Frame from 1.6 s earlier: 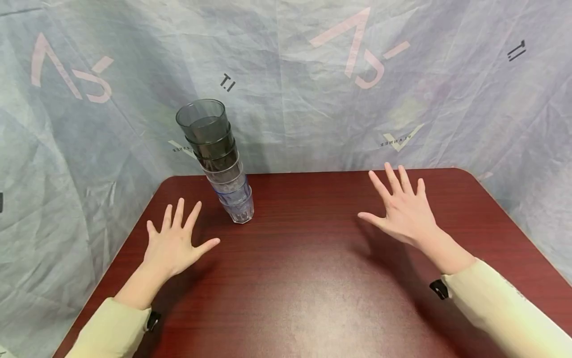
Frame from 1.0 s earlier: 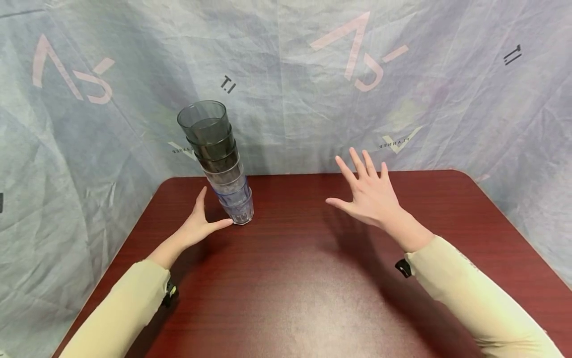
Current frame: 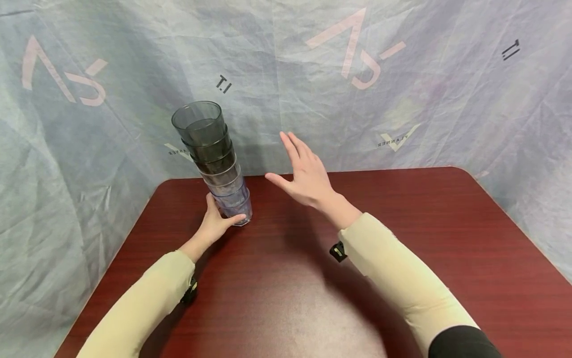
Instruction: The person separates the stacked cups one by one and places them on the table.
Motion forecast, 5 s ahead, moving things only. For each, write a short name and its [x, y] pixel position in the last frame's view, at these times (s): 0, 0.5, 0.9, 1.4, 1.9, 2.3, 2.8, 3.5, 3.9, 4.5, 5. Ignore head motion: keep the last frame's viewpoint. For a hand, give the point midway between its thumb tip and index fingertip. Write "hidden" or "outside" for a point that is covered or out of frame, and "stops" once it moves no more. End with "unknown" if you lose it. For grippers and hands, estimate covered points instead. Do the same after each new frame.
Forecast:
smooth dark gray cup: [201, 125] [201, 125] [201, 125] [200, 126] [200, 126] [200, 125] [197, 107] [252, 99] [291, 130] [296, 172] [292, 185]
right hand: [275, 154] [244, 132] [224, 120] [208, 124] [207, 122] [206, 121] [205, 103] [261, 97] [298, 127] [301, 167] [297, 180]

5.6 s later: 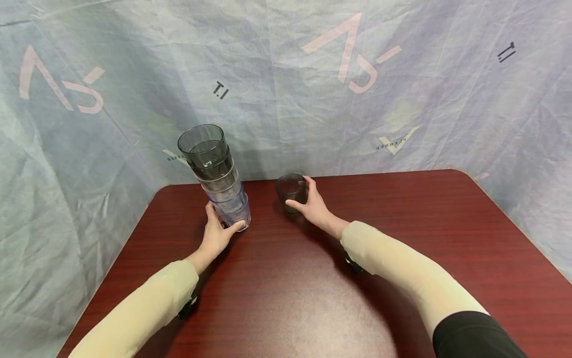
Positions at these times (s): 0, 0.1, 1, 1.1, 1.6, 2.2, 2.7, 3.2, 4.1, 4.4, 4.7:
faceted dark gray cup: [206, 148] [206, 148] [206, 148] [206, 148] [206, 148] [205, 150] [208, 149] [210, 147] [240, 117] [268, 132] [294, 149]
right hand: [297, 188] [297, 190] [292, 166] [287, 156] [240, 140] [211, 146] [213, 144] [216, 143] [244, 116] [271, 130] [297, 145]

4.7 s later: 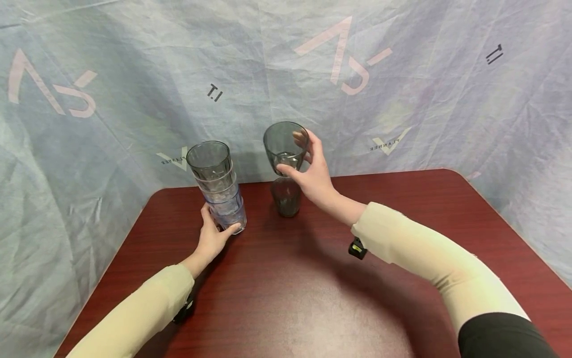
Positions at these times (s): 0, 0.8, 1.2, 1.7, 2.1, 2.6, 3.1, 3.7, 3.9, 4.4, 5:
faceted dark gray cup: [286, 148] [326, 177] [323, 188] [320, 193] [319, 193] stops
right hand: [290, 146] [331, 173] [329, 184] [326, 188] [326, 188] [323, 190] [313, 162] [246, 151] [235, 154] [214, 158] [212, 158]

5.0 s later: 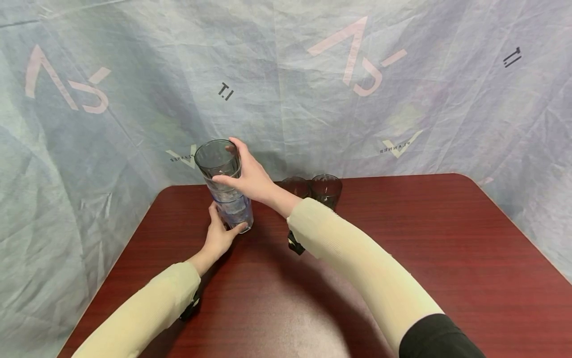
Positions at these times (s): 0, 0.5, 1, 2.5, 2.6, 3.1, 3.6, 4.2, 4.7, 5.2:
faceted dark gray cup: [219, 162] [218, 153] [240, 141] [372, 170] [374, 173] [373, 183] [361, 192] [358, 194] stops
right hand: [222, 157] [223, 148] [247, 135] [382, 164] [384, 168] [380, 179] [367, 186] [363, 190] [358, 168] [295, 155]

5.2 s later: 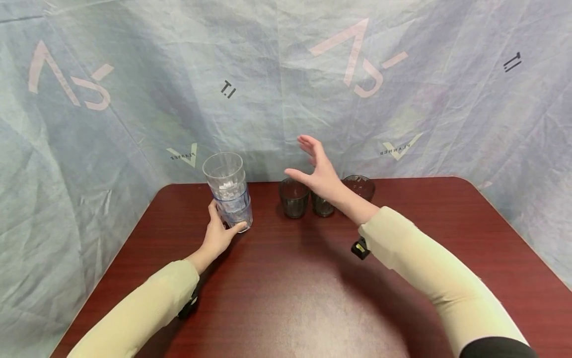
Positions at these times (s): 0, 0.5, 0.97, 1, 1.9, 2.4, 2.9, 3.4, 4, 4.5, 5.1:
clear plastic cup: [225, 175] [225, 175] [225, 173] [225, 173] [225, 174] [223, 174] [224, 167] [239, 154] [285, 155] [342, 161] [399, 162]
right hand: [295, 153] [247, 160] [231, 165] [231, 166] [227, 167] [225, 170] [228, 162] [244, 148] [291, 148] [349, 155] [407, 156]

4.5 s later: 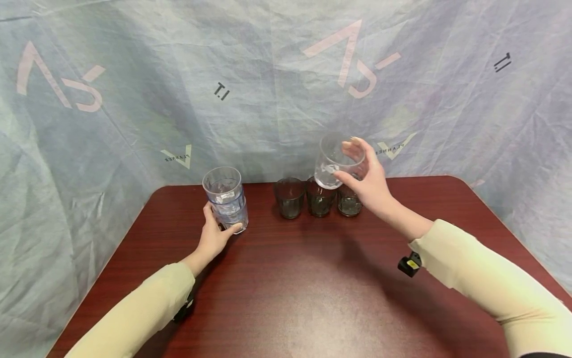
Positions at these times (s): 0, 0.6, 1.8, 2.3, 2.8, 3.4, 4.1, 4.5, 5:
clear plastic cup: [338, 162] [394, 163] [389, 194] stops
right hand: [344, 156] [401, 156] [395, 189] [392, 190] [394, 184] [344, 162] [265, 172] [243, 178] [227, 182]

